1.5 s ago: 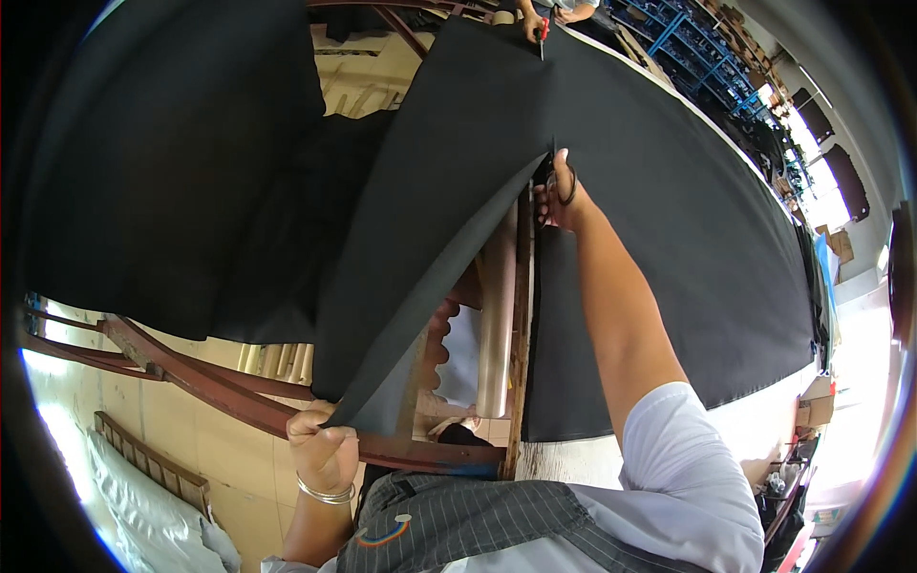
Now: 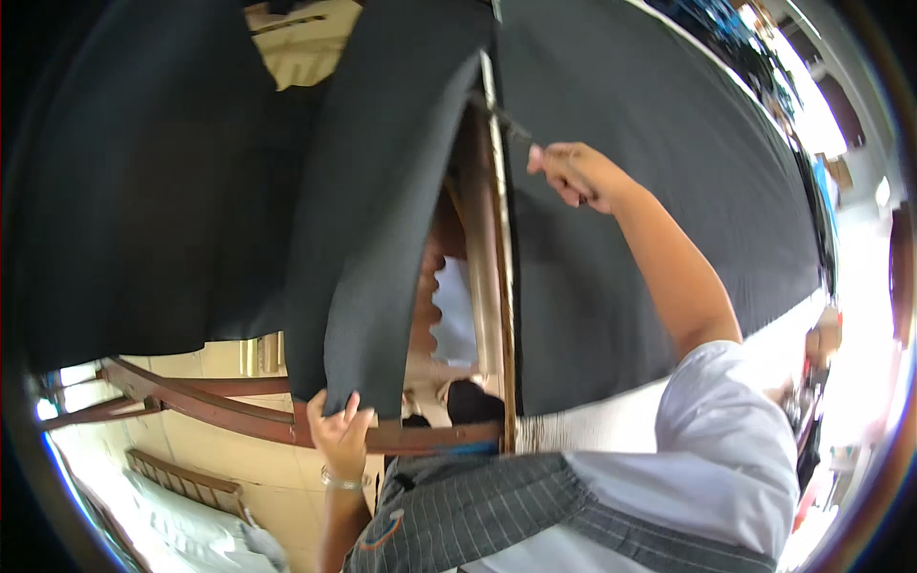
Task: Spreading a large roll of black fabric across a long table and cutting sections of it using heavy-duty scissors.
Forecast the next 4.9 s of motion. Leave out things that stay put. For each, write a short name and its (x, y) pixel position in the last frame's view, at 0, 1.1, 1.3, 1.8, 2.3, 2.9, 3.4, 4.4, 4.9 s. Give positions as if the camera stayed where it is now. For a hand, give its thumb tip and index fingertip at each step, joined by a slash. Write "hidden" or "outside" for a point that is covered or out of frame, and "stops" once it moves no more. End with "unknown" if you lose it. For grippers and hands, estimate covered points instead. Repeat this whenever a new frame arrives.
large metal scissors: (537, 148) (546, 452) (546, 452) (546, 452) (546, 452) (546, 452) hidden hidden hidden
black fabric sheet from roll: (372, 215) (358, 199) (381, 183) (374, 174) (359, 158) (545, 31) (746, 83) (739, 166) (795, 198)
left hand: (358, 409)/(334, 392) (373, 358)/(356, 350) (376, 353)/(356, 342) (371, 350)/(350, 338) (357, 346)/(343, 337) (343, 355)/(325, 331) (807, 248)/(789, 214) (733, 267)/(719, 265) (791, 272)/(782, 268)
right hand: (535, 150)/(540, 177) (550, 386)/(552, 363) (561, 374)/(568, 350) (547, 380)/(554, 352) (512, 376)/(536, 339) (626, 475)/(621, 460) (711, 455)/(707, 448) (733, 454)/(729, 457) (759, 398)/(757, 399)

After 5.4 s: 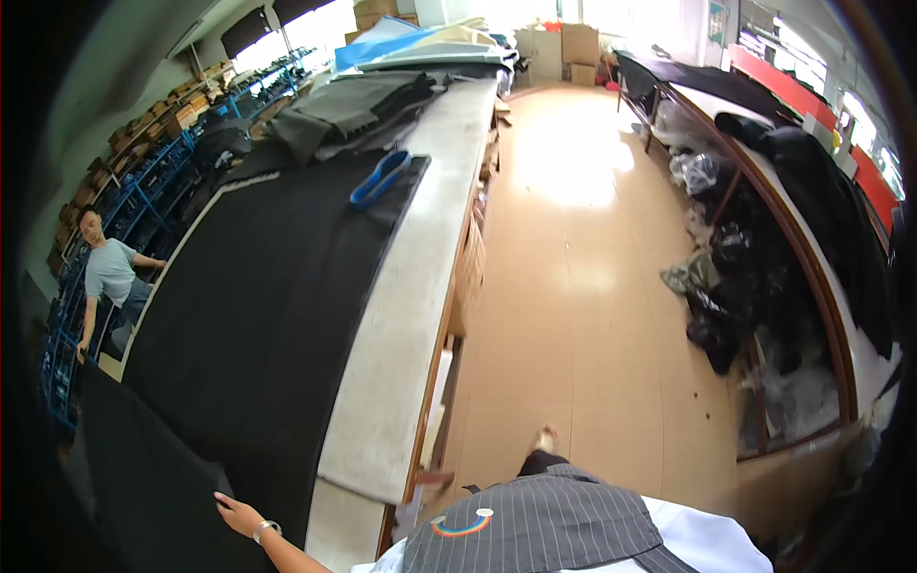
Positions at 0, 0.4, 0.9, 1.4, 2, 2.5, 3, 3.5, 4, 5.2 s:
black fabric sheet from roll: (143, 480) (178, 387) (258, 218) (310, 224) (301, 243) (307, 243) (298, 259) (274, 291) (295, 300) outside
blue sole-shaped cutting die: (381, 178) (381, 178) (381, 178) (387, 169) (394, 159) (425, 144) (421, 143) stops
left hand: (216, 487)/(220, 496) (263, 330)/(262, 339) (339, 107)/(339, 121) (388, 187)/(382, 184) (406, 238)/(397, 238) (413, 238)/(409, 241) (389, 274)/(390, 275) (308, 338)/(313, 339) (316, 426)/(333, 442) (318, 391)/(313, 416)
right hand: (677, 530)/(681, 526) (657, 258)/(660, 260) (514, 206)/(515, 208) (413, 188)/(401, 182) (403, 198)/(396, 192) (447, 160)/(443, 153) (403, 176)/(402, 167) (384, 135)/(391, 138) (413, 181)/(421, 182) (427, 167)/(429, 160)

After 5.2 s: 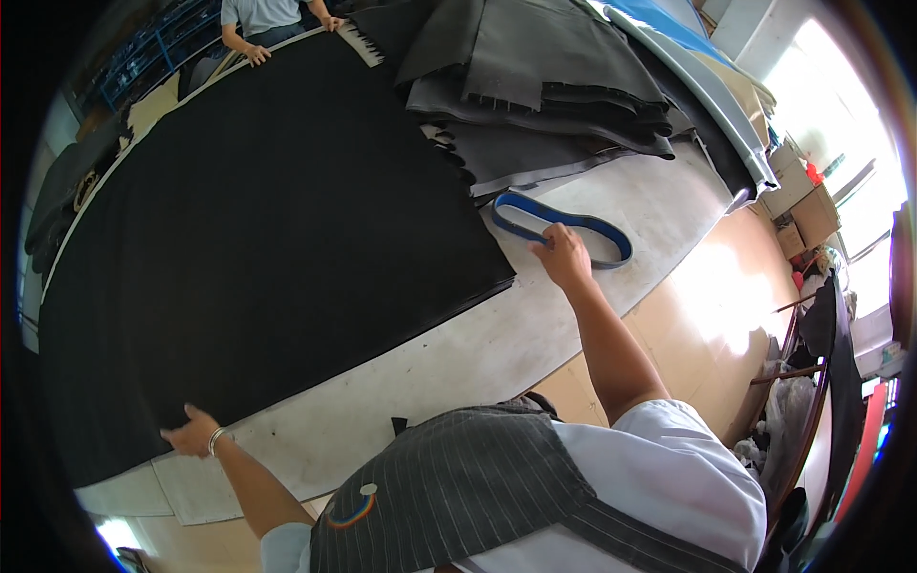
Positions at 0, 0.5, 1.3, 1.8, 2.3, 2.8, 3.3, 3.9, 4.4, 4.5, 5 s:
black fabric sheet from roll: (265, 236) (265, 236) (265, 236) (265, 236) (265, 236) (265, 236) (265, 236) (74, 409) (74, 409) (75, 404) (82, 394)
blue sole-shaped cutting die: (560, 229) (567, 229) (358, 272) stops
left hand: (186, 404)/(167, 428) (390, 335)/(377, 305) (410, 401)/(388, 376) (307, 526)/(291, 512) (281, 572)/(281, 568) outside outside (102, 488)/(108, 487) (81, 464)/(86, 470) (81, 460)/(87, 465) (77, 455)/(83, 454)
right hand: (531, 252)/(547, 241) (562, 258)/(574, 250) (393, 275)/(390, 261) (283, 419)/(268, 410) (180, 478)/(170, 472) (137, 485)/(131, 480) (127, 483)/(121, 471) (127, 474)/(122, 462) (114, 464)/(119, 470) (112, 460)/(117, 465) (113, 455)/(118, 461)

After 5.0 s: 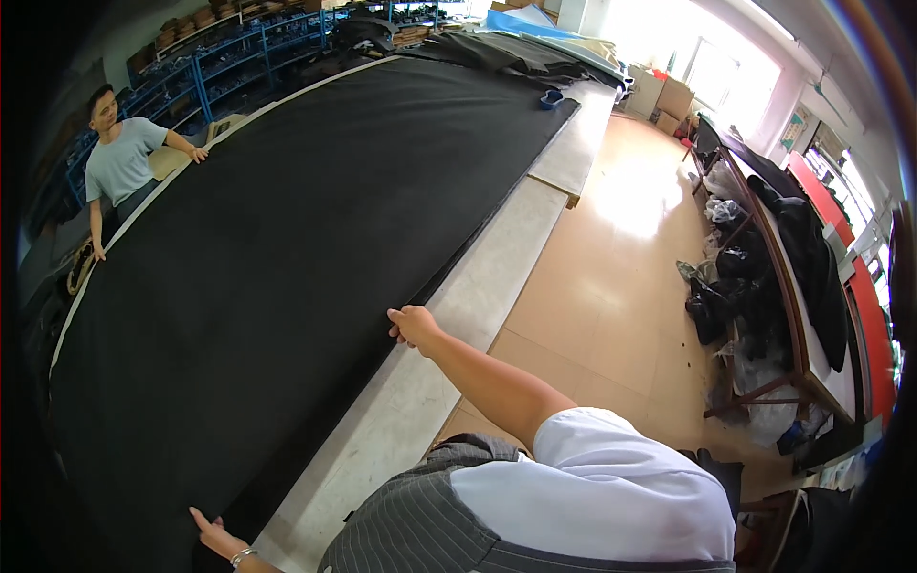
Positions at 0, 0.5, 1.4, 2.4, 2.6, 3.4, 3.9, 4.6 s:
black fabric sheet from roll: (279, 272) (268, 274) (263, 314) (253, 292) (256, 287) (249, 283) stops
left hand: (192, 510)/(204, 509) (150, 491)/(157, 491) (237, 519)/(242, 538) (283, 453)/(261, 441) (285, 454)/(263, 441) (269, 474)/(244, 466) unknown
right hand: (388, 308)/(392, 324) (359, 258)/(363, 279) (398, 322)/(412, 334) (397, 324)/(417, 341) (390, 326)/(412, 334) (350, 370)/(346, 342) unknown

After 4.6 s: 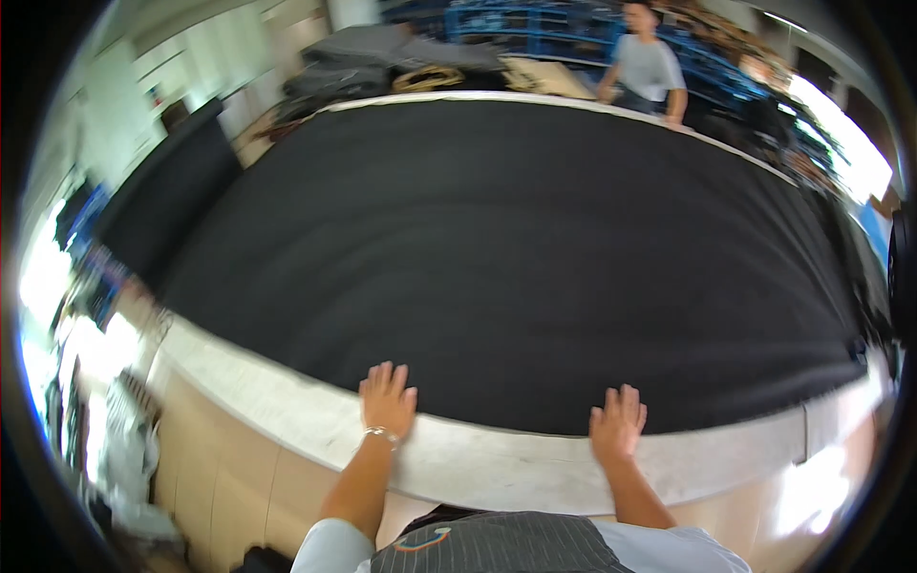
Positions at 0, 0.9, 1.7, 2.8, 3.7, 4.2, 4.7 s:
black fabric sheet from roll: (502, 258) (502, 258) (502, 258) (259, 245) (240, 248) (231, 255) (220, 252)
left hand: (407, 394)/(397, 370) (281, 534)/(279, 531) (180, 425)/(187, 426) (179, 270)/(180, 282) (181, 289)/(192, 293) stops
right hand: (592, 411)/(609, 390) (280, 405)/(277, 384) (186, 364)/(183, 352) (183, 333)/(190, 326) (226, 321)/(222, 332) (226, 325)/(222, 336) (198, 319)/(206, 323)

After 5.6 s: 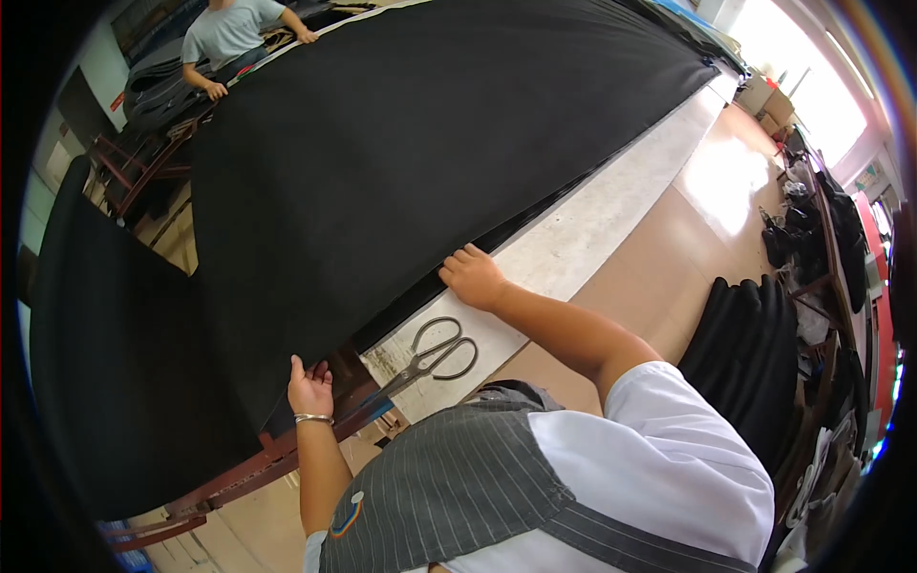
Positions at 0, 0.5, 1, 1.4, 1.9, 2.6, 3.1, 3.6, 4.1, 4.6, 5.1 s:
large metal scissors: (414, 370) (414, 370) (414, 370) (414, 368) (434, 376) (400, 380) (379, 376) (356, 341) (319, 296) (304, 239) (284, 189)
black fabric sheet from roll: (380, 172) (390, 158) (382, 191) (367, 203) (350, 213) (347, 201) (340, 203) (327, 203) (303, 217) (269, 217) (233, 214)
left hand: (292, 355)/(304, 353) (300, 361)/(311, 359) (301, 369)/(311, 369) (313, 369)/(326, 369) (368, 384)/(369, 375) (368, 349)/(367, 342) (365, 345)/(366, 340) (352, 348)/(352, 342) (328, 361)/(328, 353) (301, 383)/(296, 377) (271, 420)/(259, 414)
right hand: (450, 279)/(450, 275) (453, 289)/(450, 282) (460, 336)/(453, 328) (457, 360)/(445, 347) (469, 377)/(469, 364) (408, 385)/(437, 408) (383, 379)/(421, 403) (360, 335)/(398, 361) (319, 275)/(352, 310) (295, 216)/(325, 248) (274, 173)/(298, 195)

